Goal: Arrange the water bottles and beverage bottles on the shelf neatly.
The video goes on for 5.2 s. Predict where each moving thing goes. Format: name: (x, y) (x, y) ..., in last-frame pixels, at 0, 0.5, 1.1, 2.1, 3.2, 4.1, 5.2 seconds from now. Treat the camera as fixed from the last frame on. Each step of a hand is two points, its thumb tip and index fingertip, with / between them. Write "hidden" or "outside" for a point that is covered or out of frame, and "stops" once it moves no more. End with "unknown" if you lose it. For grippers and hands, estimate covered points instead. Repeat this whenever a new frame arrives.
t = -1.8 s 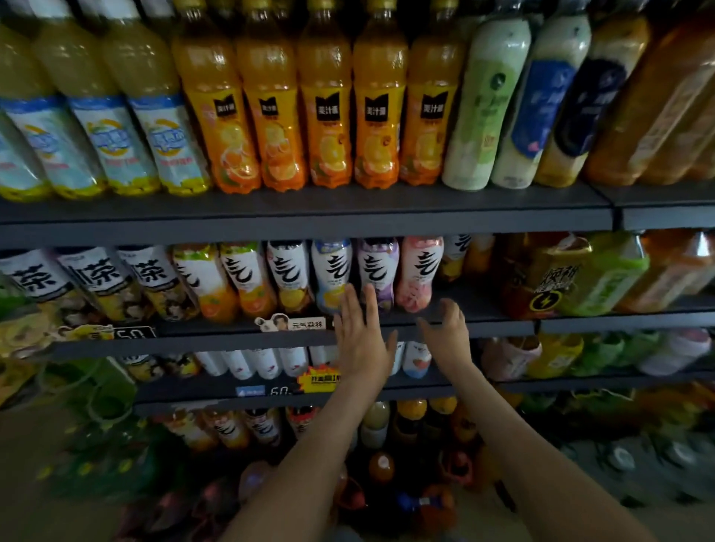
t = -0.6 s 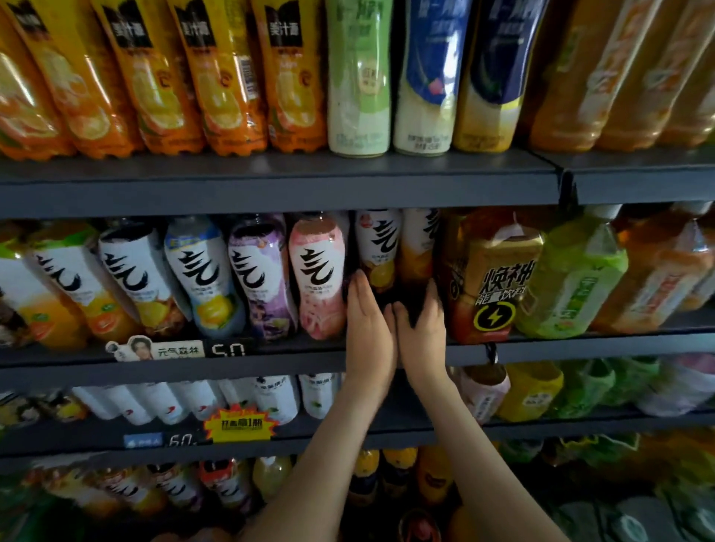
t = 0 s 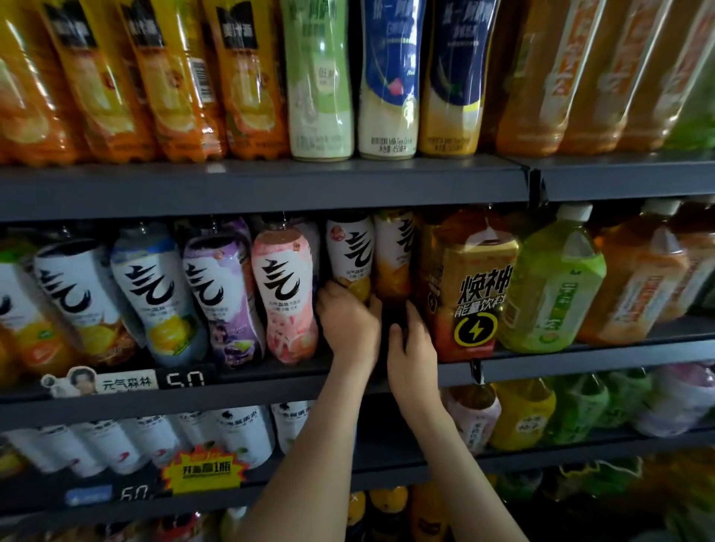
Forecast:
dark sparkling drink bottle with white label: (351, 257) (356, 274) (355, 269) (340, 274) (341, 279) (337, 278) (338, 287)
orange sparkling drink bottle with white label: (394, 253) (394, 253) (398, 249) (389, 258) (396, 280) stops
left hand: (372, 296)/(333, 288) (379, 317)/(342, 305) (352, 297)/(334, 261) (364, 326)/(326, 320) (354, 317)/(318, 304) (354, 324)/(314, 299) (452, 314)/(422, 297)
right hand: (396, 324)/(409, 299) (390, 308)/(404, 287) (387, 286)/(414, 255) (375, 285)/(401, 279) (384, 319)/(415, 290) (381, 314)/(409, 299) (471, 320)/(503, 305)

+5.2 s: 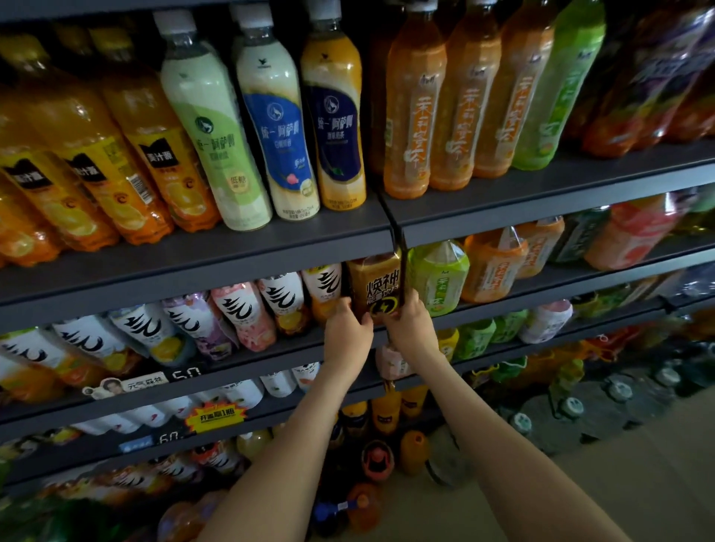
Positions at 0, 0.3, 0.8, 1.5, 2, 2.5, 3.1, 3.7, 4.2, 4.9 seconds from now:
left hand: (365, 309)/(347, 295) (397, 299)/(354, 288) (407, 295)/(352, 286) (454, 301)/(414, 291) (500, 282)/(474, 271) (524, 268)/(465, 264) (530, 265)/(487, 259) (575, 256)/(556, 240) (577, 246)/(562, 245) (641, 244)/(606, 235)
right hand: (380, 309)/(406, 291) (410, 305)/(462, 286) (411, 298)/(468, 273) (489, 292)/(528, 266) (509, 275)/(509, 252) (546, 249)/(542, 244) (552, 245)/(549, 253) (581, 246)/(579, 243) (611, 254)/(652, 232) (647, 246)/(663, 221)

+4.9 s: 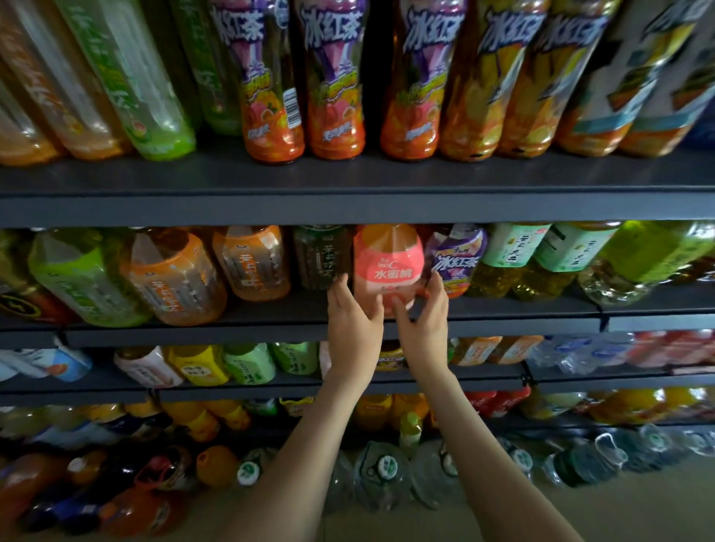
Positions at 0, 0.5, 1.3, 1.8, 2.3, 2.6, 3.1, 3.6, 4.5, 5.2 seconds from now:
pink peach drink bottle: (389, 268) (385, 273) (375, 272) (375, 272) (375, 272) (375, 272) (375, 272) (375, 272) hidden hidden
pear drink bottle with lime label: (648, 259) (648, 259) (629, 260) (626, 253) (614, 247) (621, 247) (629, 246) (637, 249) stops
dark tea bottle with yellow label: hidden outside outside outside (700, 246) (688, 245) (677, 245) (665, 247) stops
left hand: (377, 292)/(342, 271) (417, 309)/(372, 283) (667, 279)/(626, 264) (665, 264)/(624, 249) (641, 267)/(604, 260) (643, 265)/(608, 259) (644, 265)/(612, 264) (705, 299)/(695, 267) outside outside
right hand: (394, 296)/(435, 268) (453, 311)/(463, 268) (665, 286)/(679, 270) (660, 277)/(670, 274) (668, 276)/(692, 264) (650, 269)/(694, 255) (639, 272)/(678, 265) outside outside outside

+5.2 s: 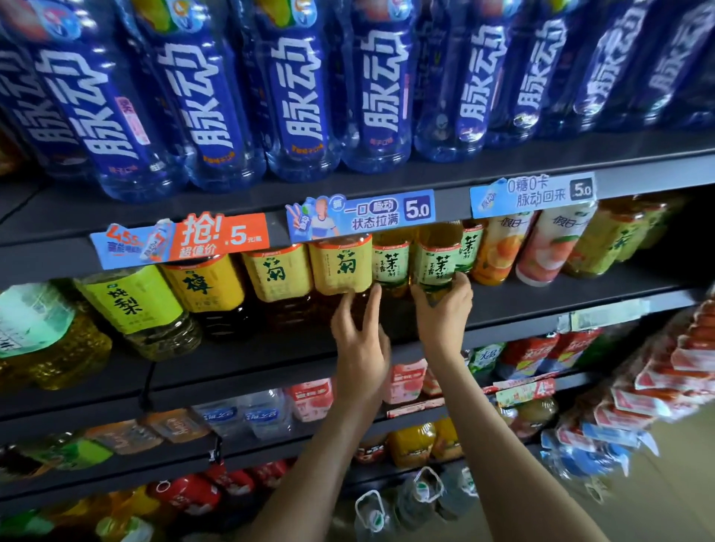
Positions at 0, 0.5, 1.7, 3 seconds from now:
jasmine tea bottle with green label: (437, 262) (434, 254) (427, 250) (427, 250)
orange juice bottle with white label: (499, 248) (499, 248) (505, 236) (511, 239)
peach juice bottle with white label: (553, 244) (553, 244) (550, 234) (539, 233)
left hand: (374, 328)/(372, 287) (418, 303)/(410, 268) (518, 258)/(485, 247) (611, 244)/(573, 235)
right hand: (416, 286)/(455, 275) (420, 270)/(447, 266) (528, 262)/(553, 250) (628, 250)/(647, 233)

